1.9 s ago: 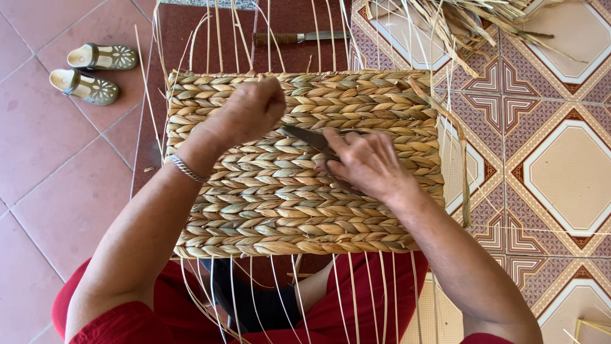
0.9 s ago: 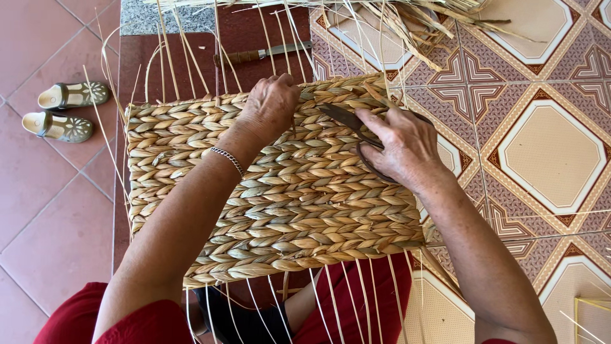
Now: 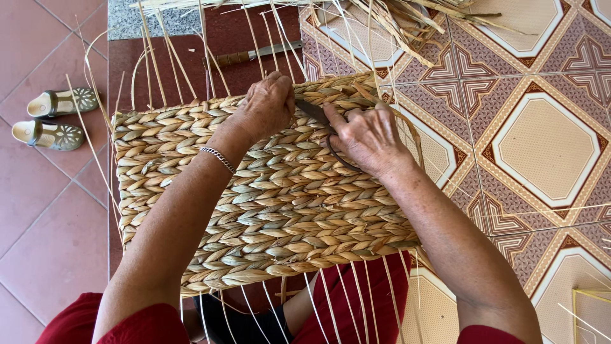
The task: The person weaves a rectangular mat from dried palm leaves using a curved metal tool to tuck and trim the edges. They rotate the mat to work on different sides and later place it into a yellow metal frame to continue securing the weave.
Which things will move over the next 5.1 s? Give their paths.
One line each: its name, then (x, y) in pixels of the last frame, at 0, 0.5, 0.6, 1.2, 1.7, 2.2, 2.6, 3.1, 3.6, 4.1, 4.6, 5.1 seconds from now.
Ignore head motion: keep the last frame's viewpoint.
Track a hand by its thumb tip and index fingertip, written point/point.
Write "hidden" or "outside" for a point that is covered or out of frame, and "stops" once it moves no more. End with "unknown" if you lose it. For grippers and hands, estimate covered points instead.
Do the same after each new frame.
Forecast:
dark metal scissors: (329, 120) (327, 121) (328, 121) (364, 137) (413, 200) (396, 213) (388, 212) (429, 216) (431, 240) (417, 238) (412, 240) (433, 229)
left hand: (286, 94)/(287, 97) (284, 94)/(287, 100) (283, 96)/(285, 101) (215, 78)/(210, 79) (267, 165)/(271, 161) (348, 191)/(342, 187) (350, 193)/(347, 189) (325, 176)/(340, 172) (377, 225)/(374, 217) (383, 220)/(374, 216) (380, 220)/(378, 222) (260, 164)/(275, 153)
right hand: (333, 139)/(329, 103) (331, 140)/(327, 103) (331, 139)/(326, 101) (355, 159)/(362, 124) (405, 224)/(410, 183) (397, 236)/(396, 201) (392, 230)/(387, 197) (422, 242)/(431, 201) (428, 268)/(433, 228) (412, 262)/(414, 223) (406, 260)/(412, 224) (423, 252)/(434, 215)

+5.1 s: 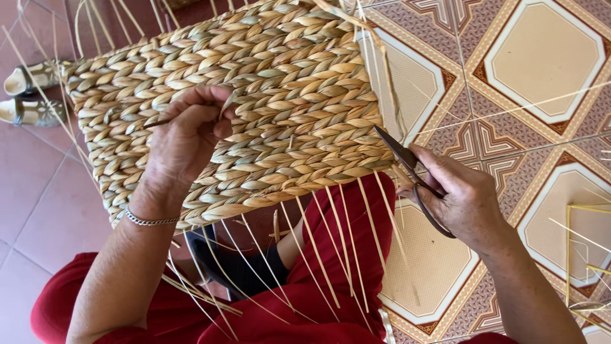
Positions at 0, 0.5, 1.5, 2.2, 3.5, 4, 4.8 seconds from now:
dark metal scissors: (412, 164) (399, 100) (385, 90) (368, 65) (386, 68) (394, 68) (347, 46)
left hand: (215, 109)/(228, 95) (262, 132)/(272, 126) (350, 41)/(346, 36) (337, 32)/(334, 34) (320, 33)/(319, 35) (327, 48)/(329, 51) (291, 27)/(297, 26)
right hand: (403, 189)/(413, 149) (388, 118)/(401, 84) (376, 112)/(385, 83) (364, 92)/(370, 51) (380, 98)/(389, 52) (382, 97)/(395, 53) (351, 76)/(348, 32)

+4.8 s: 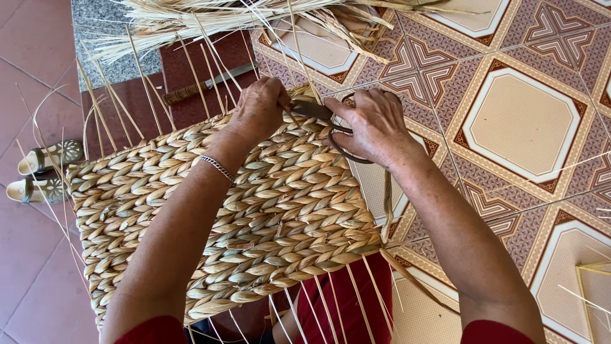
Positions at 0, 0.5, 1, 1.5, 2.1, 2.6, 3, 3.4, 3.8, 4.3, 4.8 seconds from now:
dark metal scissors: (329, 116) (324, 120) (380, 107) (353, 127) (374, 135) (376, 169) (241, 187) (204, 190) (191, 177) (172, 181) (180, 184)
left hand: (277, 101)/(283, 100) (284, 92)/(282, 98) (224, 82)/(231, 78) (312, 105)/(318, 103) (217, 114)/(218, 94) (26, 282)/(12, 253) (101, 205)/(104, 199) (131, 195)/(127, 185) (130, 196)/(133, 187) (126, 197)/(123, 192) (126, 200)/(124, 195)
right hand: (336, 141)/(330, 104) (332, 133)/(328, 102) (366, 121)/(372, 94) (352, 153)/(355, 114) (374, 161)/(377, 125) (380, 198)/(374, 156) (255, 215)/(239, 173) (220, 214)/(197, 179) (213, 194)/(181, 166) (196, 197)/(160, 173) (196, 200)/(167, 174)

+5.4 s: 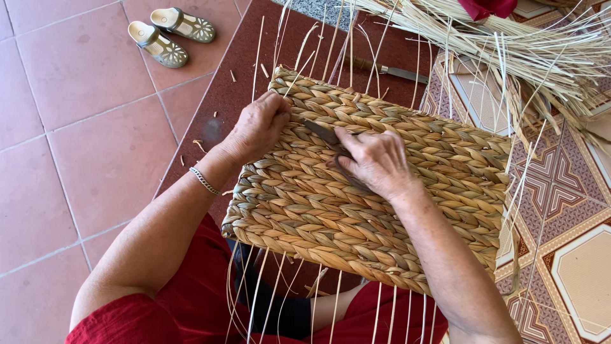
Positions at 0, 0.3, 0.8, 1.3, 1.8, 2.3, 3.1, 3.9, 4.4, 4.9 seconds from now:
dark metal scissors: (339, 142) (339, 148) (364, 152) (347, 155) (319, 153) (381, 152) (485, 191) (449, 158) (551, 255) (552, 290)
left hand: (287, 114)/(285, 113) (298, 103)/(297, 105) (226, 113)/(210, 104) (295, 129)/(294, 129) (292, 134)/(290, 131) (208, 77)/(213, 66) (330, 101)/(343, 93) (320, 60)/(316, 60) (327, 154)/(329, 149) (420, 208)/(414, 207)
right hand: (337, 159)/(338, 133) (339, 165)/(339, 134) (359, 174)/(365, 137) (349, 178)/(348, 142) (320, 174)/(321, 140) (374, 167)/(380, 139) (469, 206)/(489, 181) (435, 175)/(454, 147) (528, 266)/(548, 240) (539, 301)/(555, 281)

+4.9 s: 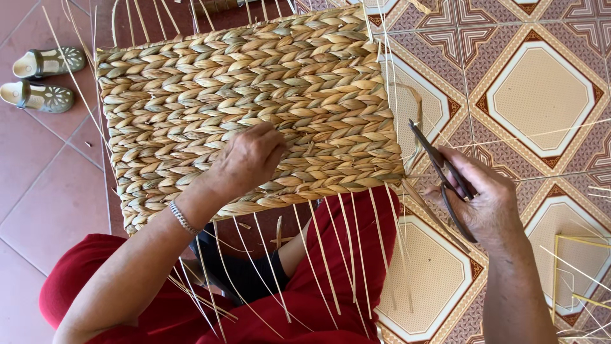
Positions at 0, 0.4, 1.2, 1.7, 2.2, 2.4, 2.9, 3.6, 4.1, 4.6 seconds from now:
dark metal scissors: (439, 161) (455, 184) (404, 204) (399, 196) (390, 194) (424, 197) (472, 199) (357, 136) (309, 184) (302, 181)
left hand: (286, 148)/(283, 149) (304, 144)/(294, 147) (383, 150)/(392, 149) (395, 162)/(392, 157) (395, 163)/(390, 160) (401, 156)/(399, 153) (184, 128)/(185, 120) (149, 196)/(147, 188) (251, 195)/(250, 186) (252, 188)/(252, 178)
right hand: (432, 178)/(439, 150) (438, 206)/(458, 170) (393, 221)/(403, 198) (385, 213)/(401, 189) (383, 213)/(389, 194) (422, 203)/(410, 198) (454, 206)/(464, 191) (342, 153)/(350, 126) (318, 210)/(297, 173) (309, 195)/(289, 167)

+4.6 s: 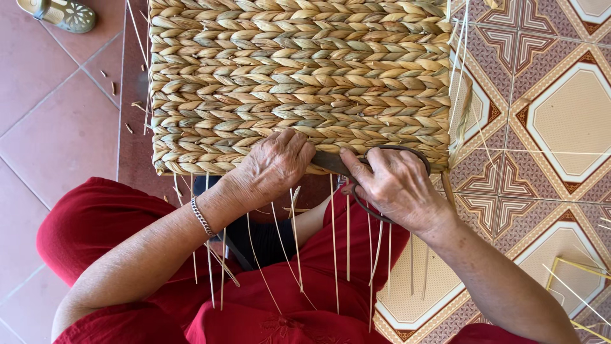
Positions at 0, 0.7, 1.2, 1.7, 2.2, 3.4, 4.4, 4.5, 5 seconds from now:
woven basket base on yellow metal frame: (301, 72) (301, 72) (309, 54) (289, 51) (271, 4) (267, 66) outside outside (290, 42)
dark metal scissors: (351, 167) (356, 168) (436, 120) (465, 89) (423, 100) outside outside outside hidden
left hand: (300, 164)/(303, 154) (310, 155)/(319, 143) (133, 101)/(137, 72) (163, 133)/(158, 135) (133, 50)/(89, 6) (289, 201)/(260, 170) unknown
right hand: (354, 183)/(343, 150) (349, 186)/(350, 149) (416, 130)/(434, 128) (444, 98)/(458, 96) (402, 102)/(413, 97) outside outside outside (404, 2)/(369, 8)

